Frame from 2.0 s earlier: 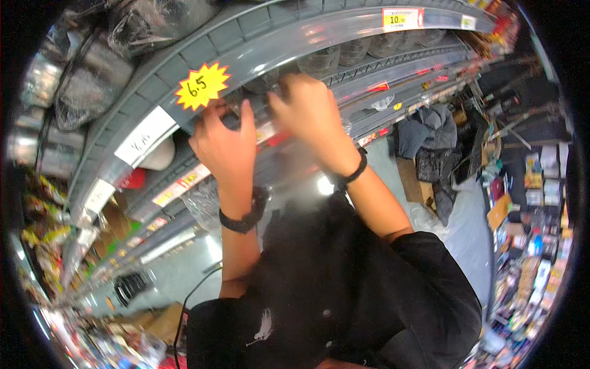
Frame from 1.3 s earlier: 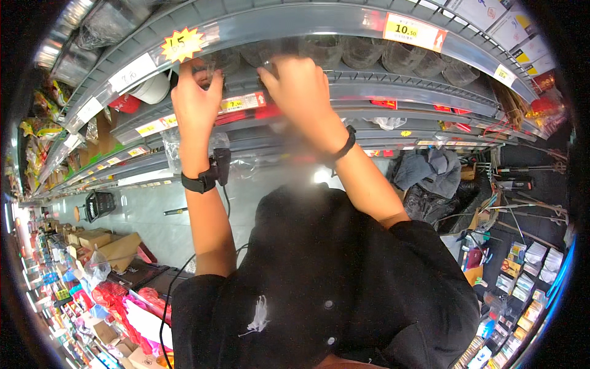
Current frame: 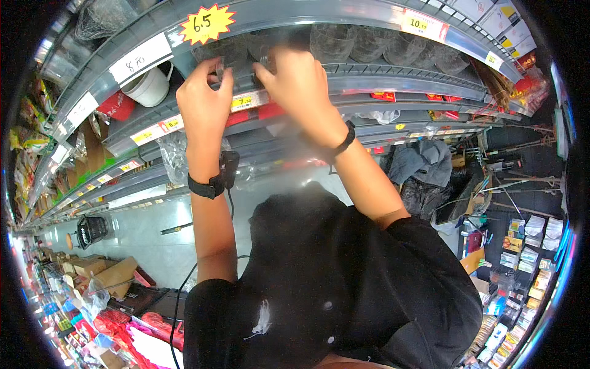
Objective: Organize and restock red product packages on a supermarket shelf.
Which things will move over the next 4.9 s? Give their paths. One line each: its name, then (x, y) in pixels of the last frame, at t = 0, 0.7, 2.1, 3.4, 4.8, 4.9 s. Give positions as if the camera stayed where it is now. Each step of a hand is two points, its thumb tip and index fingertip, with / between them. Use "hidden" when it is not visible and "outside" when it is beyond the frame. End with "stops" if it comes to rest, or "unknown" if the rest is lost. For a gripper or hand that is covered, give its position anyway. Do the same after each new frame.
clear glass mug: (212, 63) (213, 63) (231, 58) stops
clear glass mug: (332, 42) (332, 42) (317, 47) (312, 45) stops
clear glass mug: (369, 44) (369, 44) hidden (372, 48) (348, 47) (347, 47)
left hand: (230, 65)/(218, 56) (229, 68)/(220, 57) (309, 71)/(302, 40) (357, 79)/(362, 58) (356, 63)/(339, 32) (354, 61)/(339, 34)
right hand: (258, 64)/(275, 65) (257, 62)/(276, 60) (330, 42)/(339, 37) (373, 48)/(386, 37) (358, 48)/(356, 44) (356, 48)/(354, 43)

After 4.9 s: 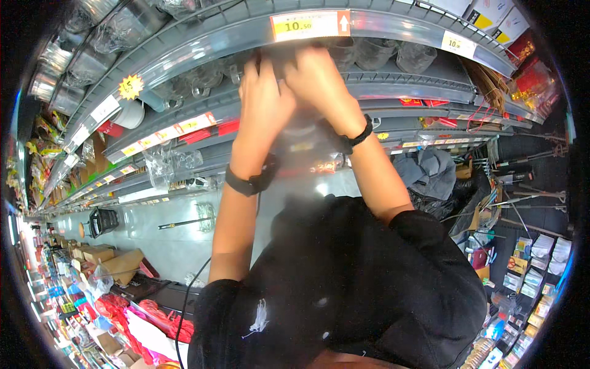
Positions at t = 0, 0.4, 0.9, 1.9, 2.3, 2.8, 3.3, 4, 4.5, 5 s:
clear glass mug: (341, 54) (341, 54) (351, 60) (331, 61) (327, 61) (320, 60) (317, 54) (317, 55) (315, 54) hidden
clear glass mug: (373, 53) (373, 53) (373, 53) (373, 53) (373, 53) (373, 53) (373, 53) (363, 55) (356, 52) (364, 51)
clear glass mug: (416, 57) (416, 57) (416, 57) (416, 57) (416, 57) (416, 57) (419, 60) (413, 62) (413, 62) (430, 70)
left hand: (285, 76)/(269, 51) (278, 89)/(266, 59) (337, 51)/(326, 41) (349, 75)/(318, 46) (335, 77)/(318, 60) (329, 77)/(320, 64) (325, 86)/(318, 60) (328, 86)/(320, 60) (326, 88)/(320, 60) (388, 107)/(392, 79)
right hand: (291, 61)/(293, 56) (267, 60)/(276, 52) (347, 64)/(362, 56) (347, 74)/(355, 56) (336, 76)/(345, 49) (327, 74)/(336, 46) (395, 63)/(396, 49) (363, 54)/(373, 51) (349, 52)/(364, 46) (436, 68)/(440, 61)

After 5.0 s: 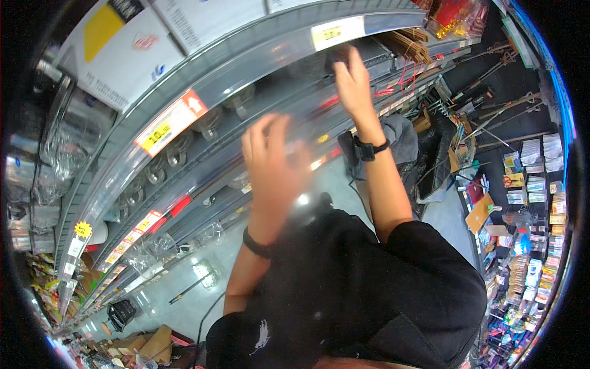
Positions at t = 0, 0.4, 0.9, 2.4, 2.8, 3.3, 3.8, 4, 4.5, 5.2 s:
clear glass mug: (334, 61) (308, 62) (300, 67) (305, 55) (305, 60) (305, 62) (317, 78) (317, 78) (317, 78) hidden
left hand: (293, 137)/(283, 111) (315, 66)/(274, 43) (293, 72)/(270, 58) (295, 101)/(280, 81) (297, 102)/(282, 81) (298, 102)/(284, 82) (254, 141)/(235, 125) (231, 151)/(212, 138) (253, 139)/(238, 126) (198, 219)/(179, 224)
right hand: (336, 60)/(338, 48) (322, 57)/(307, 49) (302, 65)/(295, 55) (302, 56)/(306, 47) (299, 65)/(310, 61) (301, 68)/(312, 62) (360, 105)/(349, 95) (417, 298)/(409, 274) (426, 280)/(423, 239) (224, 211)/(218, 195)

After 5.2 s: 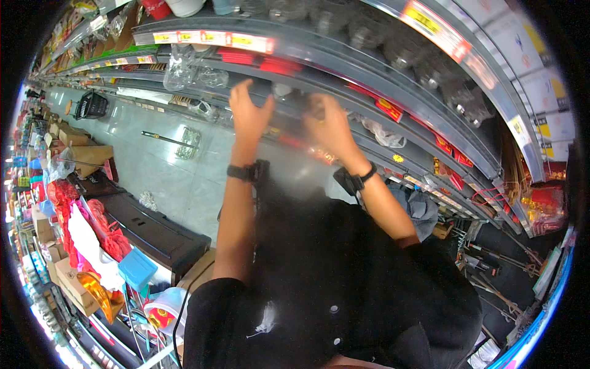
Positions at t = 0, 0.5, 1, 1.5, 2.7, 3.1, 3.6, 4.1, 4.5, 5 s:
stack of red packets: (280, 66) (262, 62) (284, 68) (279, 78) (277, 87) (272, 84) (266, 90) (273, 105) (280, 124) (274, 91)
left hand: (272, 95)/(252, 79) (262, 60)/(240, 46) (296, 71)/(292, 52) (275, 77)/(266, 70) (272, 73)/(278, 75) (272, 72)/(282, 74) (275, 79)/(283, 76) (270, 119)/(273, 100) (277, 128)/(283, 113) (285, 85)/(288, 67)
right hand: (306, 113)/(314, 99) (288, 55)/(298, 48) (303, 62)/(307, 58) (296, 81)/(312, 73) (287, 68)/(295, 65) (292, 83)/(289, 64) (283, 118)/(277, 87) (284, 115)/(300, 107) (284, 140)/(290, 112) (288, 106)/(307, 78)

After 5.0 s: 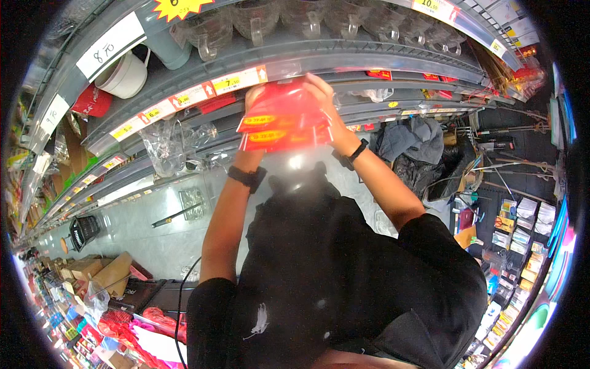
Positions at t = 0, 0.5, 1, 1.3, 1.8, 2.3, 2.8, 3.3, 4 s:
stack of red packets: (284, 116) (246, 107) (265, 177) (274, 193) (281, 190) (277, 136) (266, 104) (261, 95) (261, 87)
left hand: (283, 104)/(273, 84) (267, 137)/(263, 115) (241, 168)/(278, 157) (265, 169)/(299, 170) (266, 170)/(286, 163) (266, 124)/(279, 118) (261, 111)/(266, 109) (260, 101)/(267, 99) (251, 113)/(248, 109)
right hand: (294, 120)/(300, 86) (276, 148)/(281, 105) (240, 98)/(221, 91) (260, 132)/(244, 149) (261, 175)/(257, 114) (288, 154)/(293, 116) (272, 82)/(266, 82) (272, 77)/(268, 78) (279, 83)/(289, 71)

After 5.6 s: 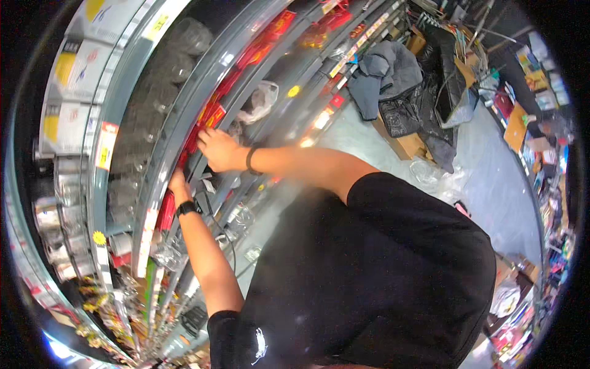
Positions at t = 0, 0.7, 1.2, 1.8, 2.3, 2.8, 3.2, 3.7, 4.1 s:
left hand: (169, 166)/(163, 163) (205, 199)/(190, 199) (269, 212)/(263, 210) (361, 222)/(361, 222) (402, 214)/(405, 213) (412, 230)/(413, 225) (354, 256)/(355, 252) (352, 231)/(353, 231) (339, 228)/(342, 227)
right hand: (205, 165)/(197, 149) (280, 128)/(275, 123) (167, 237)/(189, 189) (293, 108)/(280, 114) (331, 133)/(325, 141) (344, 164)/(338, 170) (351, 146)/(344, 147) (434, 159)/(439, 159) (371, 135)/(372, 134)

